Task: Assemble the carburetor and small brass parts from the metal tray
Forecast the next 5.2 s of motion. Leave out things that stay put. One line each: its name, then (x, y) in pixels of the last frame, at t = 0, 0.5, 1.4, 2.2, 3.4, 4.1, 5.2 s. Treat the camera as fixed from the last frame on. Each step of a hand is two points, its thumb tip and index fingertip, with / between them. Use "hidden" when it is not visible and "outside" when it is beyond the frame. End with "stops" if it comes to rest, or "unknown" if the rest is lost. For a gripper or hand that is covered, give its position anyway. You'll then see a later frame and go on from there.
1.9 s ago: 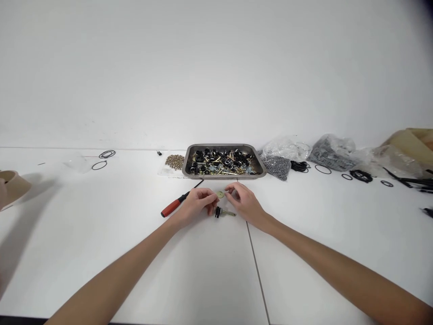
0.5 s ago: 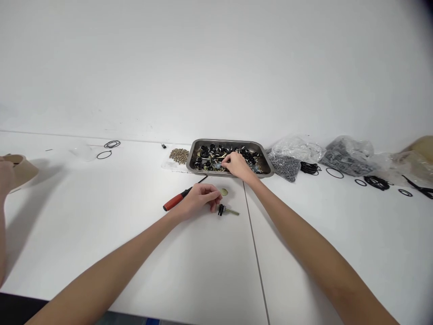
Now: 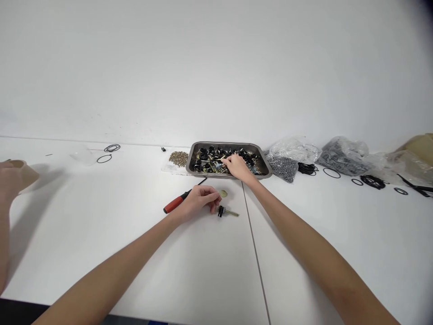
small gray metal carburetor plate: hidden hidden (208, 173) (206, 176) (236, 210) (237, 208) (235, 213)
left hand: (219, 191)/(215, 195) (220, 189)/(219, 195) (208, 178)/(204, 176) (204, 172)/(203, 175) (230, 205)/(229, 206) (230, 209)/(230, 209) (232, 209)/(232, 210)
right hand: (223, 158)/(224, 168) (222, 158)/(226, 167) (210, 164)/(209, 174) (211, 165)/(212, 174) (244, 200)/(240, 206) (245, 198)/(241, 205) (241, 201)/(238, 210)

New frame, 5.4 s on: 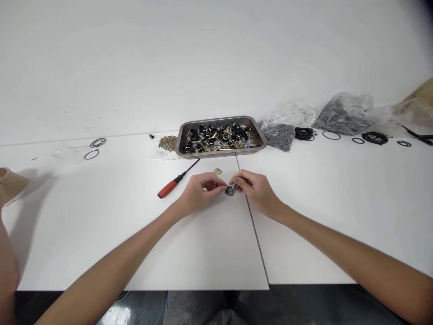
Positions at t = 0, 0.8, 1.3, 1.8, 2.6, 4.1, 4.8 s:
small gray metal carburetor plate: (231, 190) (231, 179) (245, 135) (246, 143) stops
left hand: (226, 188)/(226, 188) (213, 170)/(211, 174) stops
right hand: (234, 177)/(232, 186) (237, 170)/(235, 178) (246, 128)/(248, 133) (240, 133)/(235, 135) (236, 140)/(231, 139) (238, 135)/(231, 132) (246, 130)/(236, 130)

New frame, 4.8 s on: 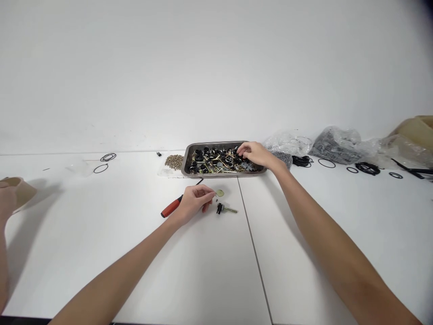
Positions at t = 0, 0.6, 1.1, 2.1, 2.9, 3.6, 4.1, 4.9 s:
right hand: (247, 156)/(238, 154) (232, 168)/(229, 165) (229, 163)/(227, 161) (219, 159)/(217, 158) (223, 147)/(220, 148) (213, 159)/(208, 158) (208, 160)/(211, 167) (215, 158)/(214, 154)

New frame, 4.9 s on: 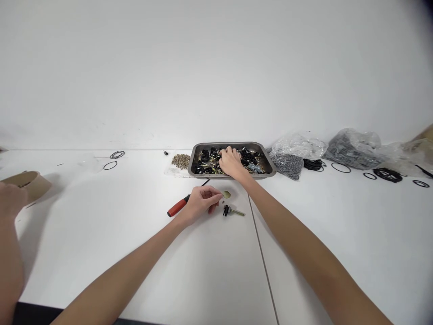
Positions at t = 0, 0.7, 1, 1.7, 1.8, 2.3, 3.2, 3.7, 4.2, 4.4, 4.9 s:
round black plastic part: hidden hidden hidden hidden hidden hidden (222, 153) (250, 182) (252, 190) (249, 192) (247, 195)
left hand: (224, 194)/(222, 198) (224, 194)/(222, 199) (224, 193)/(222, 198) (226, 194)/(225, 199) (226, 194)/(224, 199) (225, 193)/(223, 198) (224, 193)/(223, 198) (221, 178)/(218, 181) (229, 161)/(231, 158) (221, 167)/(225, 168) (226, 168)/(225, 168)
right hand: (222, 158)/(220, 154) (222, 158)/(221, 157) (223, 159)/(220, 157) (218, 161)/(214, 160) (218, 161)/(214, 160) (218, 161)/(216, 163) (223, 156)/(222, 155) (256, 183)/(255, 181) (259, 194)/(257, 192) (258, 196)/(255, 195) (255, 199)/(253, 197)

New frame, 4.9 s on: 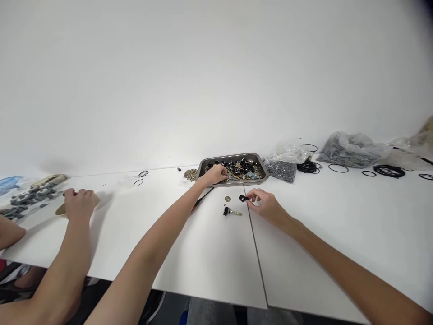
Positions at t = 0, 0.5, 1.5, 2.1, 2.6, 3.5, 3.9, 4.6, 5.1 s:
round black plastic part: (242, 198) (241, 198) (242, 197) (243, 198) (243, 167) hidden hidden hidden hidden
long brass tube: hidden hidden hidden (217, 192) (217, 209) stops
left hand: (227, 178)/(226, 178) (228, 176)/(230, 178) (231, 178)/(232, 178) (218, 185)/(218, 182) (217, 198)/(218, 202) stops
right hand: (249, 200)/(247, 199) (249, 201)/(247, 200) (249, 201)/(248, 200) (249, 201)/(247, 200) (243, 169)/(241, 168) (226, 178)/(224, 181) (226, 176)/(222, 177) (226, 170)/(222, 169) (231, 173)/(229, 174)

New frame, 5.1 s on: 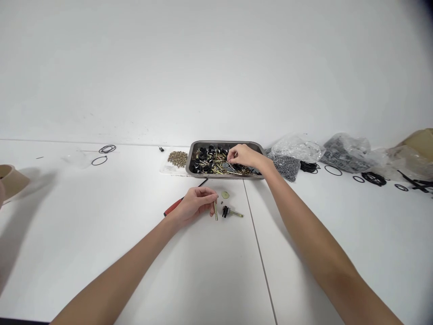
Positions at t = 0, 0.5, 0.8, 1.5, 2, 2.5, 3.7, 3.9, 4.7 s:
right hand: (231, 162)/(228, 164) (232, 168)/(228, 166) (240, 159)/(234, 158) (247, 157)/(241, 155) (243, 168)/(238, 167) (220, 161)/(215, 159) (200, 166)/(196, 170) (200, 166)/(196, 170) (200, 164)/(199, 166)

